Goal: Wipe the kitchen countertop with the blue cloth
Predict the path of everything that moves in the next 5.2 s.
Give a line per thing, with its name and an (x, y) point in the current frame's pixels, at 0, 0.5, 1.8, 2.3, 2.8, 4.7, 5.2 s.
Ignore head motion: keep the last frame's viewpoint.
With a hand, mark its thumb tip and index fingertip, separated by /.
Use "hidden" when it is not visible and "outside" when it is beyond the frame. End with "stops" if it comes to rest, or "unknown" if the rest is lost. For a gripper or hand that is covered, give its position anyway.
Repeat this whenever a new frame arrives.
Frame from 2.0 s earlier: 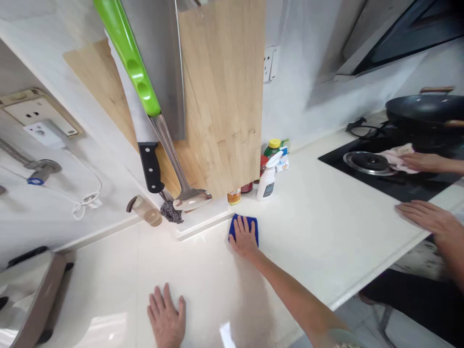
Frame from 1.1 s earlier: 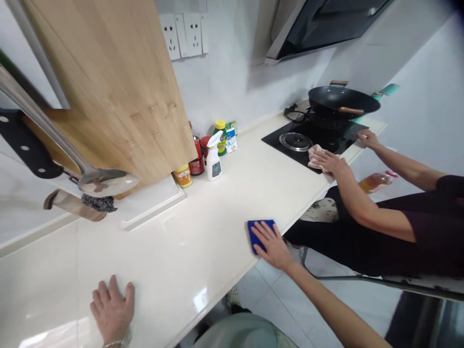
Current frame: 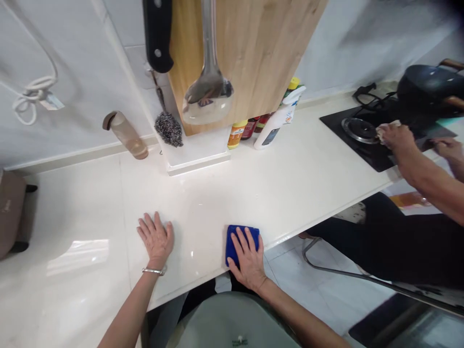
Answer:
blue cloth: (242, 246) (182, 260) (145, 280) (244, 227) (275, 205) (291, 140) (281, 182)
left hand: (169, 224)/(156, 214) (153, 237)/(153, 225) (93, 259)/(84, 247) unknown
right hand: (231, 259)/(233, 234) (174, 283)/(166, 257) (143, 308)/(130, 281) (239, 235)/(236, 217) (268, 212)/(270, 195) (283, 141)/(288, 136) (272, 183)/(277, 172)

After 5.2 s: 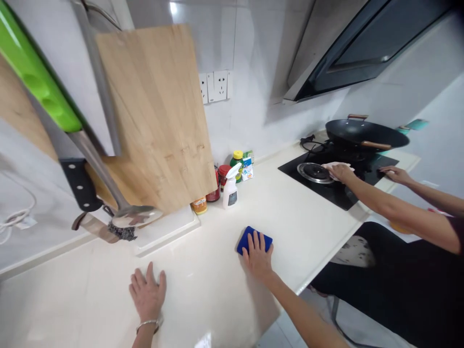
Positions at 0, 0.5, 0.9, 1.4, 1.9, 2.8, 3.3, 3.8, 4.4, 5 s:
blue cloth: (254, 244) (237, 282) (230, 269) (218, 226) (216, 228) (293, 268) (245, 300) (199, 265) (150, 296) (149, 318)
left hand: (160, 271)/(150, 263) (152, 285)/(147, 273) (125, 300)/(116, 290) (127, 298)/(118, 289) (126, 298)/(116, 290) (131, 298)/(119, 285) (126, 301)/(117, 289) (126, 304)/(117, 291) (124, 304)/(117, 292) (157, 309)/(154, 290)
right hand: (246, 246)/(249, 232) (235, 289)/(228, 271) (230, 269)/(223, 252) (215, 225)/(215, 213) (213, 228)/(216, 216) (291, 266)/(294, 251) (241, 300)/(245, 278) (195, 265)/(200, 248) (142, 300)/(149, 276) (212, 343)/(206, 325)

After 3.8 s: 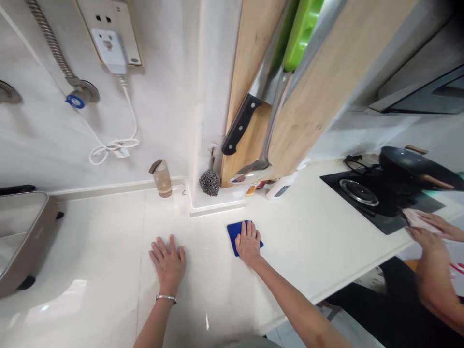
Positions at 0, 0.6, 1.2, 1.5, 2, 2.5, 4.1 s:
blue cloth: (244, 237) (201, 249) (201, 266) (208, 284) (233, 312) (185, 313) (188, 282)
left hand: (180, 249)/(172, 236) (178, 248)/(171, 237) (210, 261)/(206, 245) (227, 295)/(225, 268) (256, 341)/(253, 302) (202, 330)/(205, 299) (201, 284)/(204, 266)
right hand: (241, 236)/(245, 223) (194, 250)/(200, 232) (260, 302)/(256, 286) (258, 300)/(256, 285) (262, 302)/(256, 284) (263, 302)/(256, 282) (253, 296)/(248, 277)

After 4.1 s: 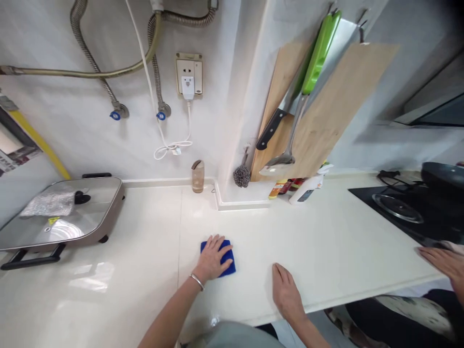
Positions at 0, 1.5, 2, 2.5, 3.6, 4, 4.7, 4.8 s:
blue cloth: (218, 258) (181, 197) (180, 194) (187, 211) (195, 288) (127, 274) (171, 223) (184, 220)
left hand: (230, 261)/(232, 247) (192, 200)/(188, 191) (191, 196)/(188, 188) (198, 215)/(194, 204) (205, 311)/(210, 280) (143, 281)/(140, 262) (186, 222)/(174, 213) (199, 221)/(189, 211)

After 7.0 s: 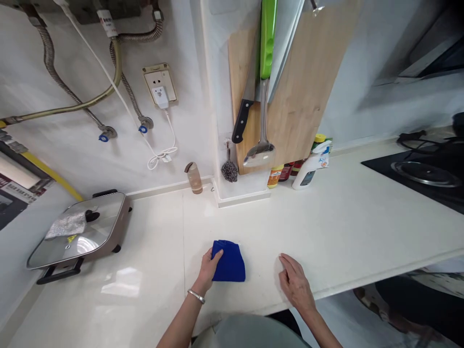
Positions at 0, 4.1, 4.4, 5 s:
blue cloth: (228, 262) (206, 278) (198, 307) (183, 280)
left hand: (223, 250)/(224, 249) (225, 284)/(213, 260) (215, 321)/(209, 288) (201, 283)/(191, 261)

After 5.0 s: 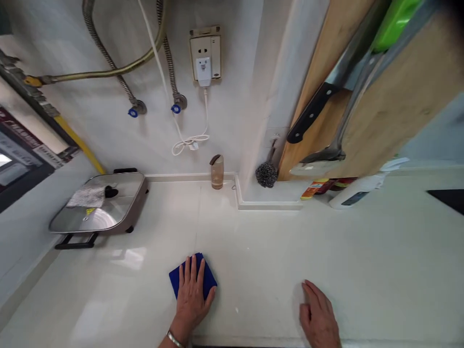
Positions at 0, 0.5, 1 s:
blue cloth: (193, 278) (251, 247) (225, 231)
left hand: (211, 286)/(204, 261) (263, 254)/(266, 242) (206, 210)/(212, 210)

